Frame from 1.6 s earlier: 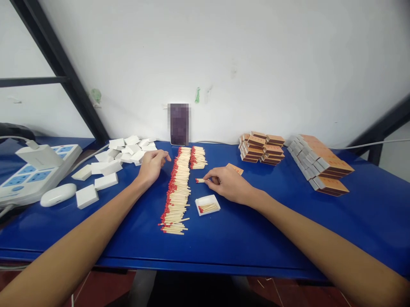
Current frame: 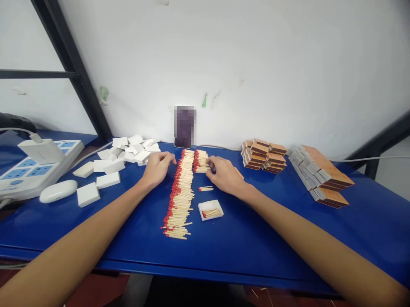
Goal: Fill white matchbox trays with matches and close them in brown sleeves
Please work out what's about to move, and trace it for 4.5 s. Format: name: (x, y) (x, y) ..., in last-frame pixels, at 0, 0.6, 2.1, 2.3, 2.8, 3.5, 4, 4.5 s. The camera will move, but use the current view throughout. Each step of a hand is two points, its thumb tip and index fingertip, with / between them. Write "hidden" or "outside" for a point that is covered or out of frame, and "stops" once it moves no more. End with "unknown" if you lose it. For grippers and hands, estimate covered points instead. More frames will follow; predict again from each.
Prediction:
right hand: (211, 170)/(206, 166) (211, 168)/(205, 167) (211, 170)/(208, 172) (211, 174)/(208, 176) (212, 182)/(200, 182) (213, 179)/(204, 183) stops

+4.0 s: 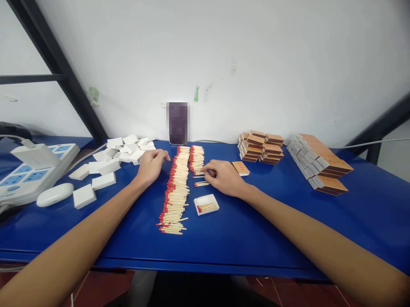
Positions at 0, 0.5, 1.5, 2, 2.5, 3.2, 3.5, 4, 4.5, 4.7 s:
white matchbox tray: (206, 205) (206, 205) (206, 205) (206, 205) (206, 205) (206, 205) (206, 204) (206, 202) (203, 194) (202, 195)
right hand: (207, 173)/(202, 176) (206, 174)/(201, 176) (204, 173)/(200, 177) (205, 174)/(200, 177) (203, 173)/(200, 176) (203, 176)/(200, 178) (203, 183)/(201, 182) (202, 182)/(202, 183) (205, 183)/(207, 183) (205, 181)/(206, 183)

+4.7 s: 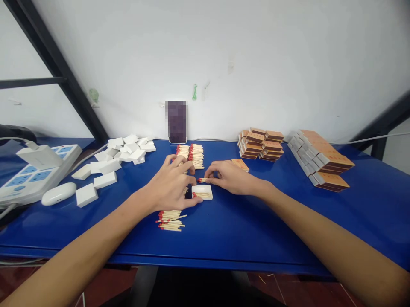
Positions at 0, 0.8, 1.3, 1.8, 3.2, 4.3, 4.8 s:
left hand: (202, 200)/(193, 188) (199, 195)/(193, 183) (200, 198)/(193, 188) (201, 197)/(194, 186) (197, 172)/(187, 179) (192, 182)/(190, 190) (186, 184)/(192, 194)
right hand: (204, 179)/(205, 181) (205, 178)/(207, 180) (209, 177)/(206, 177) (214, 175)/(215, 177) (206, 182)/(207, 185) (201, 175)/(201, 180) (203, 182)/(207, 188)

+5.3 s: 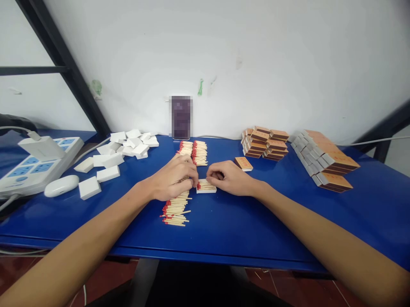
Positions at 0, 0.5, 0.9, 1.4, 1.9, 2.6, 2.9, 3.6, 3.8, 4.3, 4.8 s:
left hand: (191, 182)/(194, 191) (190, 183)/(192, 193) (189, 183)/(194, 190) (185, 158)/(177, 171) (186, 157)/(176, 170) (190, 161)/(182, 172) (191, 161)/(182, 171) (190, 162)/(181, 173) (191, 162)/(181, 173) stops
right hand: (210, 179)/(211, 184) (208, 177)/(210, 183) (208, 165)/(206, 168) (205, 167)/(204, 169) (204, 168)/(205, 171) (204, 168)/(201, 168) (204, 168)/(202, 168) (206, 171)/(206, 173) (205, 172)/(206, 174) (205, 167)/(200, 166) (206, 167)/(201, 170)

